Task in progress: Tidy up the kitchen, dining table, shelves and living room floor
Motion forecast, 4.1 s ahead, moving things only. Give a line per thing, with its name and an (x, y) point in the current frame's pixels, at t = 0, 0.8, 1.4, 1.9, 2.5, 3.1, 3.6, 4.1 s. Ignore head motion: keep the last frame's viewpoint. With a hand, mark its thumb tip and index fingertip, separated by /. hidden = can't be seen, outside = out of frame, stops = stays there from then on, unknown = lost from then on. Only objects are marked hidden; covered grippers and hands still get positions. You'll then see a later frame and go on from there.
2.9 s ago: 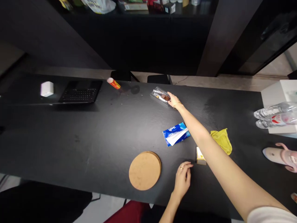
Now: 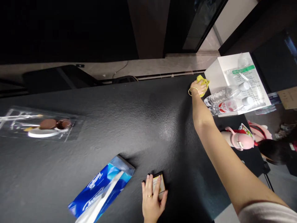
yellow cleaning cloth: (202, 85) (204, 93) (179, 91) (204, 90) (165, 135) (117, 121) (154, 109) (194, 156)
small cardboard box: (158, 185) (160, 189) (159, 190) (159, 188) (160, 190) (155, 193) (157, 217) outside
left hand: (162, 188)/(160, 179) (163, 189)/(161, 180) (164, 189)/(161, 179) (163, 189)/(161, 179) (165, 191)/(162, 179) (166, 194)/(160, 181) (172, 211)/(154, 195) outside
right hand: (197, 81)/(202, 81) (200, 90)/(208, 90) (176, 96)/(177, 89) (201, 87)/(206, 85) (163, 142)/(157, 134) (119, 131)/(111, 125) (149, 118)/(150, 109) (191, 165)/(187, 155)

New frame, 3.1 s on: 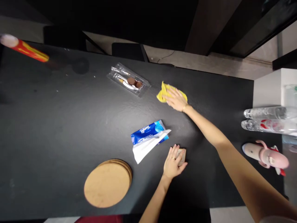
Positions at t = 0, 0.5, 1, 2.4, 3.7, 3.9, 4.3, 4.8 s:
yellow cleaning cloth: (170, 94) (197, 96) (215, 149) (235, 155) (153, 199) (218, 213) (155, 193) (157, 182)
small cardboard box: (181, 155) (176, 170) (173, 187) (191, 192) (127, 218) outside (138, 198) (132, 173)
blue tissue pack: (149, 136) (149, 136) (149, 136) (149, 136) (149, 136) (149, 136) (149, 136) (141, 126)
left hand: (186, 163)/(184, 151) (185, 177)/(176, 159) (184, 194)/(165, 173) (199, 200)/(186, 177) outside/(127, 197) outside/(120, 209) (146, 209)/(142, 180) (143, 173)/(137, 166)
right hand: (168, 102)/(164, 96) (191, 102)/(193, 95) (210, 154)/(209, 145) (227, 159)/(227, 149) (142, 206)/(140, 193) (209, 205)/(212, 192) (139, 200)/(139, 188) (149, 190)/(144, 181)

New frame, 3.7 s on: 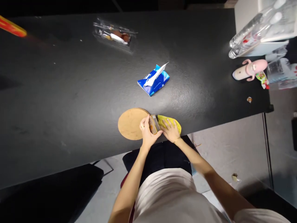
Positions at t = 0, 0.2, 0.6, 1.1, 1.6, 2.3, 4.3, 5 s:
yellow cleaning cloth: (169, 125) (218, 117) (170, 121) (171, 111) (158, 77) (224, 83) (172, 89) (241, 108)
small cardboard box: (154, 125) (152, 129) (157, 111) (145, 88) (138, 111) (167, 108) (158, 97) (195, 77)
blue tissue pack: (154, 80) (154, 80) (154, 80) (140, 65) (123, 90) (159, 88) (151, 75) (195, 63)
left hand: (163, 129)/(149, 115) (159, 137)/(147, 119) (166, 116)/(156, 101) (154, 85)/(148, 86) (145, 113)/(136, 110) (172, 110)/(164, 105) (167, 99)/(156, 90) (204, 81)/(196, 72)
right hand: (163, 130)/(159, 124) (210, 114)/(212, 109) (160, 127)/(156, 120) (165, 117)/(159, 113) (153, 88)/(147, 85) (217, 85)/(215, 82) (157, 91)/(153, 85) (240, 107)/(240, 105)

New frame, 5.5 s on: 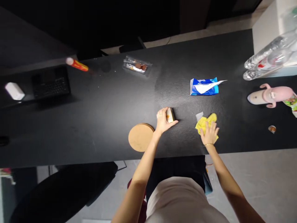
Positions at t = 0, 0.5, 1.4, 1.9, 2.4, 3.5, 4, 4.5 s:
yellow cleaning cloth: (207, 126) (175, 125) (176, 125) (174, 125) (175, 126) (180, 120) stops
small cardboard box: (170, 115) (140, 134) (139, 140) (127, 60) (134, 60) outside outside outside
small brown cup: (144, 68) (144, 68) (144, 68) (144, 68) (144, 68) (292, 177) outside outside
clear plastic tray with utensils: (137, 66) (137, 66) (137, 66) (137, 66) hidden (289, 165) outside outside
left hand: (179, 121)/(170, 107) (151, 136)/(136, 128) (143, 147)/(135, 133) (133, 63)/(119, 52) unknown
right hand: (199, 130)/(204, 123) (170, 130)/(171, 122) (170, 129)/(172, 120) (169, 127)/(169, 118) (169, 127)/(170, 119) outside outside outside

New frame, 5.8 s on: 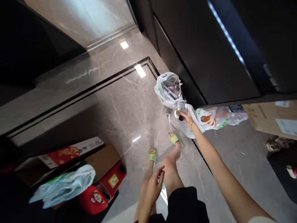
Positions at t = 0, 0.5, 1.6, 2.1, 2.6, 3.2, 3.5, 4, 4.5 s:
left hand: (164, 174)/(166, 167) (160, 164)/(161, 160) unknown

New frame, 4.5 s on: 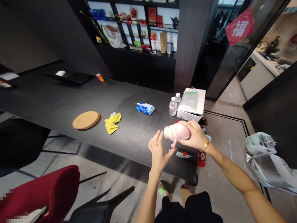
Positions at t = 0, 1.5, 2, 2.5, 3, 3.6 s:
pink sippy bottle with handles: (177, 133) (241, 78) (208, 65) (180, 53) (161, 45) (160, 45)
left hand: (175, 148)/(164, 134) (245, 84)/(237, 78) (211, 68)/(204, 66) (182, 57)/(177, 55) (163, 48)/(158, 46) (157, 48)/(156, 48)
right hand: (179, 140)/(178, 123) (244, 78)/(240, 73) (210, 63)/(206, 60) (181, 52)/(178, 49) (161, 45)/(160, 44) (159, 46)/(162, 46)

